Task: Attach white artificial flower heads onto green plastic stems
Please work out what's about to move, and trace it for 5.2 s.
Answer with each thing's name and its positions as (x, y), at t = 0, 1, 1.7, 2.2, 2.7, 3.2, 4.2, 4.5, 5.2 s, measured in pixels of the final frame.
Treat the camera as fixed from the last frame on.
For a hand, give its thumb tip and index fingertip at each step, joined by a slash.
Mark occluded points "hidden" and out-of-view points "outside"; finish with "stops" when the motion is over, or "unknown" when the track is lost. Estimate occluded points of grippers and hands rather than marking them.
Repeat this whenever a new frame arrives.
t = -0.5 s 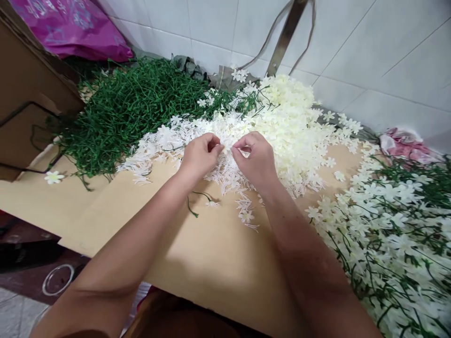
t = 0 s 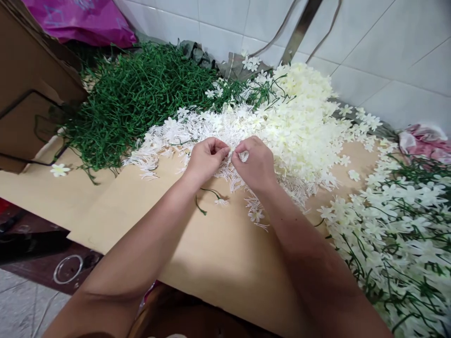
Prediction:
forked green stem with one white flower: (203, 191) (203, 191) (203, 191) (203, 191) (203, 191) (206, 186) (213, 176) (211, 176) (208, 179)
white flower head: (231, 153) (231, 148) (231, 142) (230, 148) (240, 151) (221, 164) (232, 154) (227, 156) (222, 163)
left hand: (229, 150)/(226, 151) (234, 147)/(228, 144) (235, 143)/(225, 149) (234, 141)/(224, 150) (214, 191)/(218, 192) (201, 195)/(205, 199) (231, 157)/(220, 160) (232, 160)/(219, 163) (222, 161)/(216, 163)
right hand: (237, 153)/(239, 155) (235, 151)/(237, 153) (224, 149)/(237, 140) (231, 145)/(237, 147) (237, 143)/(244, 144) (217, 164)/(223, 161) (235, 156)/(236, 155) (227, 157)/(233, 158) (217, 163)/(228, 164)

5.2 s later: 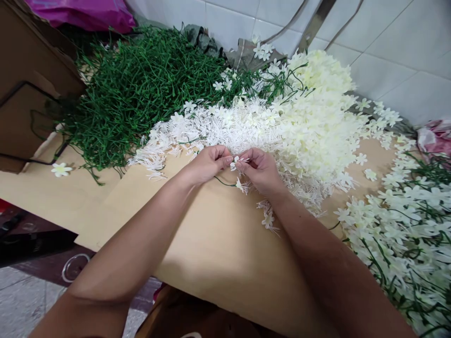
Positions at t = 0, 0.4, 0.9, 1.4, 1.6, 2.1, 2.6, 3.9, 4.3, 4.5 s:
white flower head: (235, 163) (235, 161) (235, 161) (241, 157) (241, 158) (243, 156) (241, 158) (236, 163) stops
left hand: (234, 160)/(228, 163) (240, 159)/(227, 163) (238, 160)/(229, 163) (244, 155)/(230, 163) (245, 157)/(231, 163) (243, 154)/(229, 162) (245, 156)/(228, 161) (242, 165)/(227, 166) stops
right hand: (231, 164)/(241, 163) (232, 165)/(242, 163) (233, 162)/(241, 161) (241, 157)/(242, 159) (242, 157)/(243, 160) (246, 156)/(248, 160) (241, 156)/(245, 158) (232, 165)/(241, 165) stops

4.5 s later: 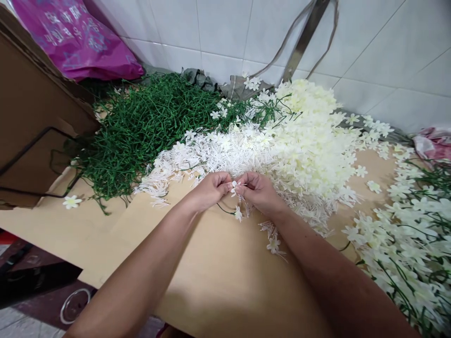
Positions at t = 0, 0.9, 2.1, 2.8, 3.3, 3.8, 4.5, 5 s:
forked green plastic stem: (192, 168) (192, 168) (192, 168) (192, 168) (205, 150) (232, 166) (215, 162) (203, 168)
left hand: (241, 188)/(228, 190) (242, 180)/(230, 192) (243, 174)/(234, 190) (236, 189)/(236, 181) (239, 177)/(237, 182) (230, 166)/(233, 164) (209, 149)/(210, 149) (206, 146)/(207, 154)

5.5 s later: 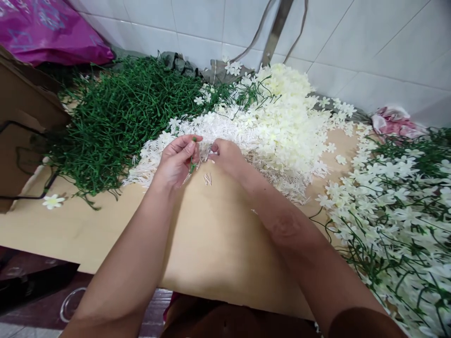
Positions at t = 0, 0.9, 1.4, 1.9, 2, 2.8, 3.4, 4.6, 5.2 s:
forked green plastic stem: (193, 155) (206, 181) (219, 201) stops
white flower head: hidden (220, 168) (221, 168) (221, 156) (219, 154) (217, 155) (218, 159) (217, 161) (218, 166)
left hand: (200, 141)/(198, 142) (221, 159)/(214, 159) (222, 170)/(222, 169) (221, 157)/(218, 156) (221, 154)/(216, 152) (222, 157)/(215, 158) (220, 158)/(215, 160) (220, 164)/(217, 161) (223, 160)/(216, 169)
right hand: (212, 156)/(211, 154) (222, 148)/(231, 151) (233, 147)/(236, 146) (224, 151)/(231, 152) (224, 150)/(231, 152) (224, 153)/(225, 156) (221, 156)/(222, 160) (224, 158)/(222, 162) (222, 163)/(223, 165)

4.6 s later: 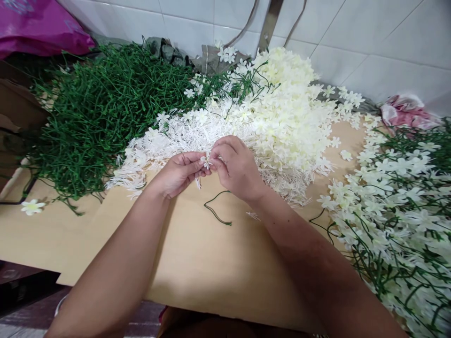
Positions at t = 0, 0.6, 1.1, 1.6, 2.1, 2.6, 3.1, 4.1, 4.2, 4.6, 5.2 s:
forked green plastic stem: (210, 206) (210, 206) (210, 206) (211, 210) (201, 192) (197, 194) (189, 192) (193, 195) (197, 194) (195, 202) (193, 197)
white flower head: (206, 161) (207, 167) (214, 153) (223, 159) (217, 160) (216, 162) (212, 164) (217, 164) (216, 166) (217, 173) (216, 169)
left hand: (210, 165)/(208, 161) (211, 160)/(206, 170) (216, 156)/(207, 157) (221, 186)/(223, 191) (214, 164)/(211, 166) (217, 166)/(210, 170) (218, 167)/(206, 169) (220, 166)/(212, 175) (220, 167)/(212, 176) (222, 175)/(212, 184) (223, 167)/(209, 172)
right hand: (214, 158)/(212, 162) (212, 164)/(214, 166) (209, 155)/(217, 150) (223, 154)/(226, 157) (215, 159)/(224, 160) (212, 163)/(223, 164) (206, 169)/(219, 167) (214, 169)/(223, 164) (213, 172)/(222, 165) (212, 184)/(222, 173) (208, 174)/(222, 169)

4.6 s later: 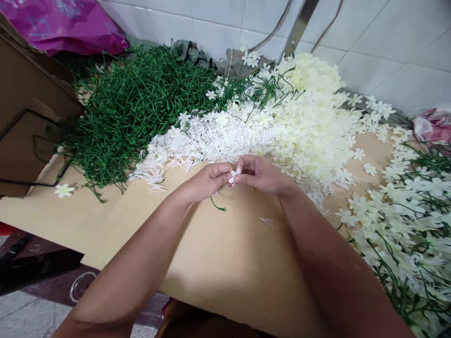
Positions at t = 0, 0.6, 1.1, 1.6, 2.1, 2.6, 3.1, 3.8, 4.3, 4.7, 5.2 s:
forked green plastic stem: (214, 202) (213, 196) (200, 194) (193, 211) (193, 211) (193, 211) (193, 211) (193, 211) (193, 211) (188, 203) (223, 194)
white flower head: (235, 176) (233, 171) (223, 160) (212, 208) (212, 208) (212, 208) (212, 208) (212, 208) (212, 208) (212, 208) (250, 193)
white flower head: hidden hidden hidden hidden (218, 114) (231, 156) (228, 160) (228, 160) (231, 164) (230, 169) (238, 163)
left hand: (240, 178)/(229, 186) (242, 170)/(227, 173) (228, 163)/(213, 166) (217, 176)/(211, 182) (218, 113)/(217, 114) (229, 155)/(224, 155) (226, 160)/(228, 156) (227, 163)/(229, 157) (219, 171)/(225, 168) (191, 224)/(194, 232) (237, 169)/(227, 164)
right hand: (231, 186)/(240, 176) (227, 175)/(239, 171) (220, 176)/(232, 169) (238, 161)/(234, 162) (255, 146)/(259, 145) (237, 156)/(239, 157) (236, 159)/(235, 162) (234, 162)/(233, 166) (231, 160)/(237, 161) (230, 163)/(240, 160) (237, 161)/(240, 156)

